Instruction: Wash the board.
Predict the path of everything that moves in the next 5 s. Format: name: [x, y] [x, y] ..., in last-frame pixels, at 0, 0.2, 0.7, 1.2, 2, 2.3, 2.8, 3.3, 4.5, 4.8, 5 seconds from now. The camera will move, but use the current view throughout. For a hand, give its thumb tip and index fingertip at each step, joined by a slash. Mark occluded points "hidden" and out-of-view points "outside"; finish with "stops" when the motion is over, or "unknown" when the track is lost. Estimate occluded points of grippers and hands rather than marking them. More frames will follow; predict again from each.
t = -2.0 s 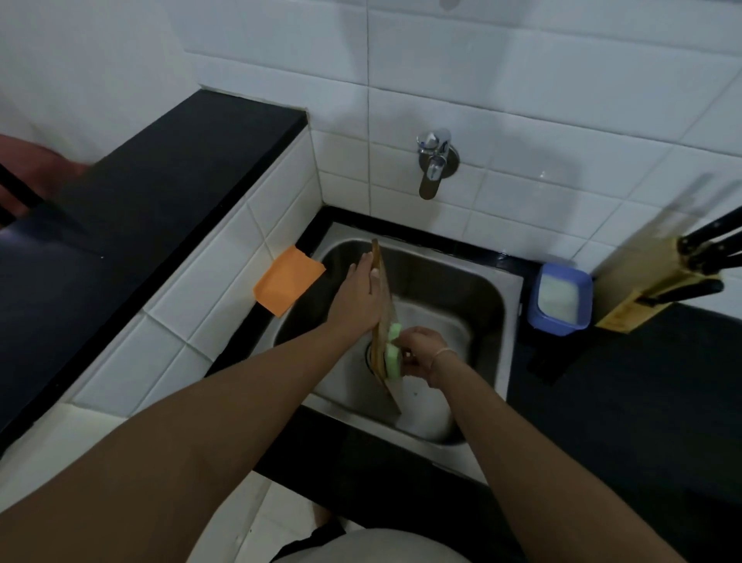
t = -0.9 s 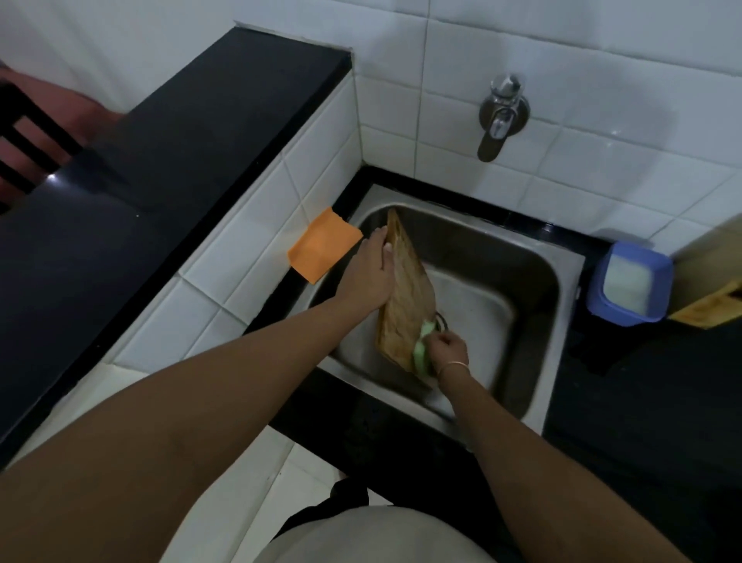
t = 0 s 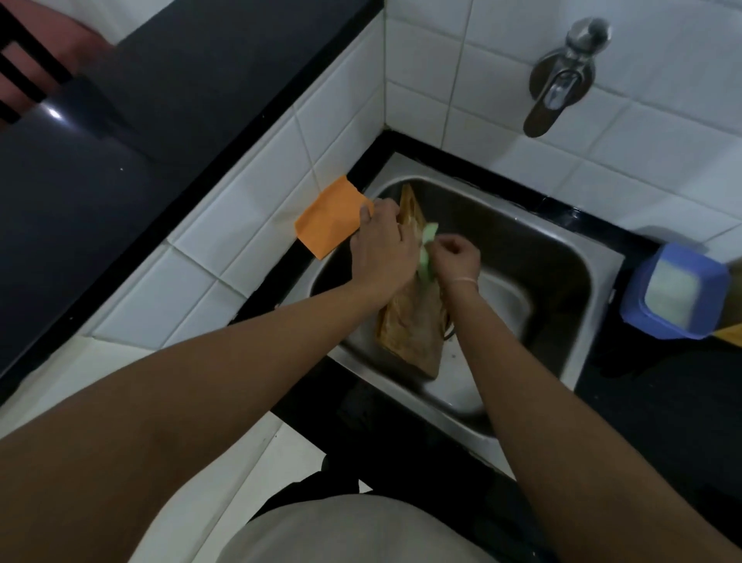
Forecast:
wooden cutting board: [416, 296] [414, 289] [407, 286] [417, 279] [459, 306] [485, 317] [501, 320] [484, 310] [447, 298] stops
green sponge: [427, 251] [432, 245] [425, 283] [434, 376] [489, 336] [677, 272] [678, 284] [679, 295] stops
left hand: [403, 226]/[405, 220] [397, 223]/[402, 222] [394, 225]/[399, 217] [395, 222]/[402, 219] [459, 226]/[462, 228] [511, 233]/[508, 240] [529, 232]/[531, 238] [489, 223]/[473, 194] [511, 13]/[523, 60] [489, 31]/[502, 70] [452, 86]/[463, 108]
right hand: [430, 245]/[427, 242] [435, 244]/[433, 241] [430, 268]/[429, 271] [434, 343]/[437, 358] [492, 319]/[498, 326] [696, 262]/[695, 264] [696, 266]/[698, 257] [532, 214]/[533, 226] [456, 209]/[462, 221] [458, 208]/[463, 220] [451, 208]/[461, 220]

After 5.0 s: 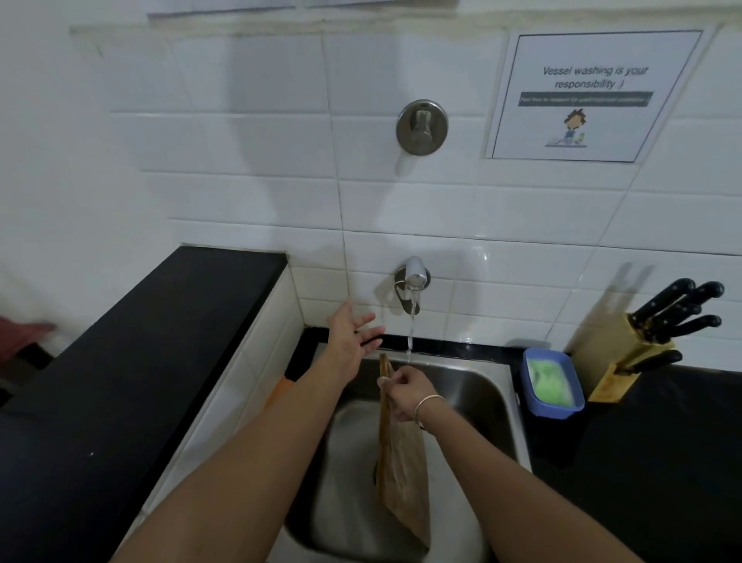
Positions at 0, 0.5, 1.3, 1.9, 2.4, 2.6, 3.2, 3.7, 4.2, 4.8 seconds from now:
wooden cutting board: [401, 459] [409, 457] [409, 451] [405, 455] [407, 462] [398, 449] [404, 416] [395, 423] [377, 428] [381, 418]
left hand: [351, 304]/[362, 312] [372, 271]/[389, 281] [368, 262]/[387, 284] [388, 313]/[371, 311] [404, 416]/[407, 425] [406, 396]/[408, 393] [398, 371]/[396, 372] [386, 376]/[389, 376] [373, 383]/[374, 382] [368, 369]/[372, 369]
right hand: [379, 379]/[390, 385] [387, 377]/[398, 385] [384, 377]/[391, 384] [379, 379]/[389, 387] [389, 378]/[390, 372] [388, 364]/[402, 337] [445, 336]/[443, 329] [423, 320]/[415, 328] [384, 336]/[394, 311] [440, 372]/[445, 365]

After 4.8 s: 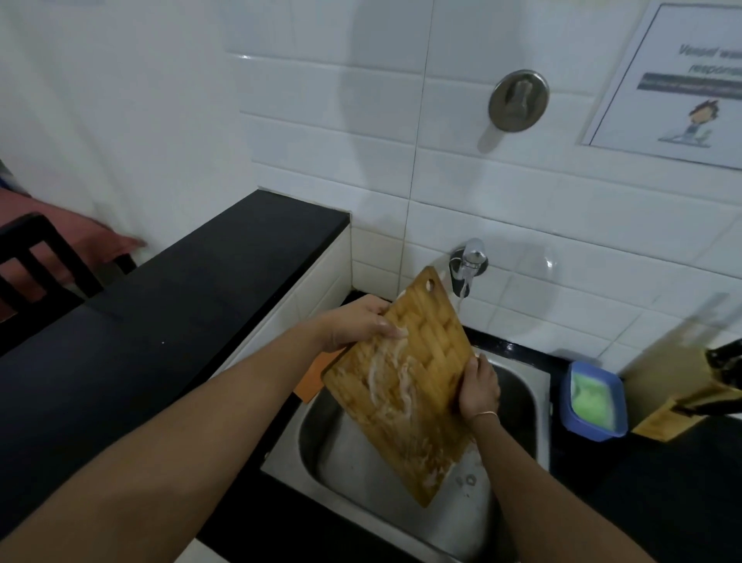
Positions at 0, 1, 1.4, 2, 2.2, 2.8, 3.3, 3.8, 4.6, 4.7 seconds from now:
wooden cutting board: [406, 385] [422, 390] [415, 398] [425, 407] [425, 407] [419, 389] [424, 373] [417, 359] [442, 383] [444, 377]
left hand: [404, 334]/[409, 335] [417, 338]/[422, 340] [421, 340]/[421, 351] [437, 337]/[431, 358] [435, 336]/[429, 359] [408, 317]/[414, 341] [402, 306]/[408, 332] [395, 295]/[400, 322] [422, 308]/[428, 330] [423, 307]/[425, 330]
right hand: [474, 359]/[481, 355] [463, 271]/[458, 282] [432, 327]/[447, 305] [435, 330]/[452, 298] [453, 319]/[466, 304] [409, 353]/[423, 317] [403, 385]/[413, 345] [408, 326]/[420, 303] [418, 323]/[428, 297] [419, 358]/[425, 321]

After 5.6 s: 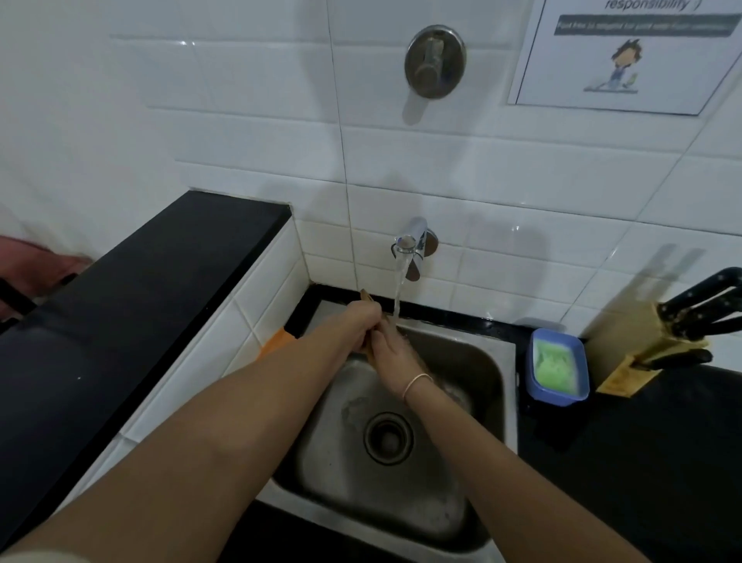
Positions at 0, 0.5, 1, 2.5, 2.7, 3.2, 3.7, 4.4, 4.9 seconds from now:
wooden cutting board: [373, 337] [377, 359] [371, 365] [328, 364] [340, 368] [374, 407] [388, 407] [360, 408] [372, 392]
left hand: [377, 314]/[381, 322] [345, 319]/[348, 321] [347, 305]/[351, 333] [309, 327]/[318, 338] [310, 330]/[321, 336] [371, 322]/[371, 312] [385, 352]/[381, 350] [359, 356]/[360, 357] [345, 333]/[349, 330]
right hand: [378, 333]/[375, 318] [408, 374]/[408, 370] [341, 317]/[357, 295] [338, 416]/[338, 371] [354, 403]/[347, 372] [403, 344]/[403, 347] [428, 311]/[420, 312] [389, 319]/[413, 303] [407, 345]/[430, 323]

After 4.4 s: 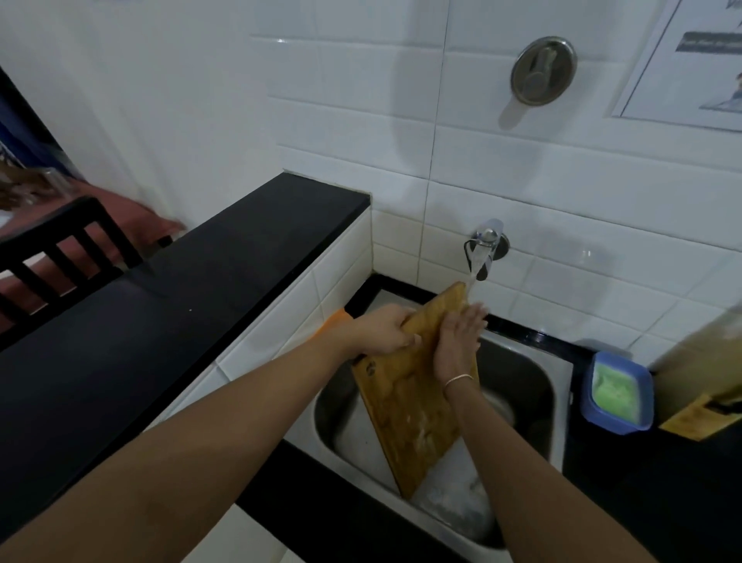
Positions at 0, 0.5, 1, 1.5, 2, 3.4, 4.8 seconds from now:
wooden cutting board: [415, 385] [429, 372] [447, 368] [460, 368] [464, 374] [426, 358] [456, 375]
left hand: [421, 337]/[421, 339] [412, 313]/[414, 313] [436, 288]/[441, 304] [452, 298]/[452, 318] [469, 308]/[459, 325] [399, 293]/[393, 303] [425, 316]/[441, 310]
right hand: [451, 310]/[476, 300] [466, 338]/[490, 323] [435, 294]/[461, 271] [445, 323]/[467, 296] [451, 345]/[464, 319] [459, 381]/[460, 384] [522, 371]/[506, 379]

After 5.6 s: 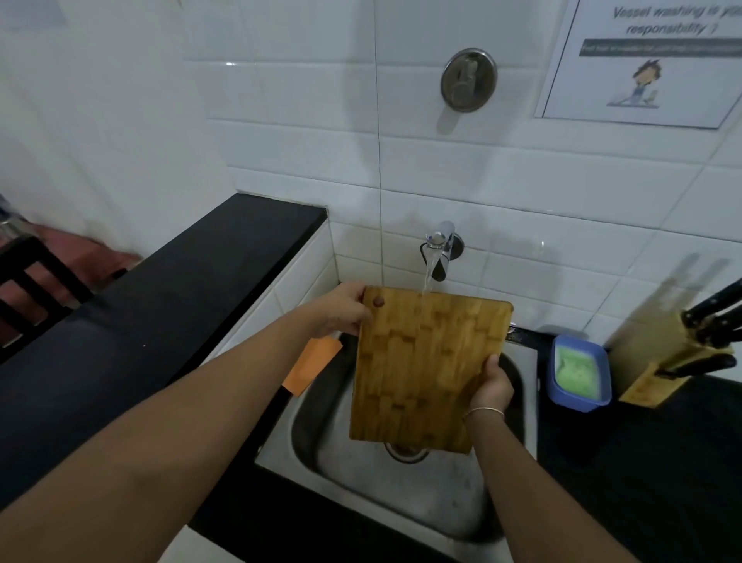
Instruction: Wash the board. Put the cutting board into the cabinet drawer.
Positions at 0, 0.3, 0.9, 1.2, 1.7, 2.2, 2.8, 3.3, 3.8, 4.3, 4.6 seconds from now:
wooden cutting board: [427, 369] [415, 363] [439, 357] [415, 369] [413, 377] [411, 387] [497, 378] outside hidden hidden hidden
left hand: [377, 326]/[387, 313] [348, 340]/[362, 321] [394, 294]/[397, 296] [358, 325]/[365, 331] [391, 278]/[409, 260] [417, 265]/[433, 254] [504, 328]/[523, 309] outside/[724, 380] outside outside outside
right hand: [488, 353]/[470, 364] [476, 347]/[468, 366] [507, 364]/[491, 364] [469, 338]/[463, 356] [465, 332]/[461, 355] [454, 339]/[453, 362] [609, 373]/[582, 398] outside unknown

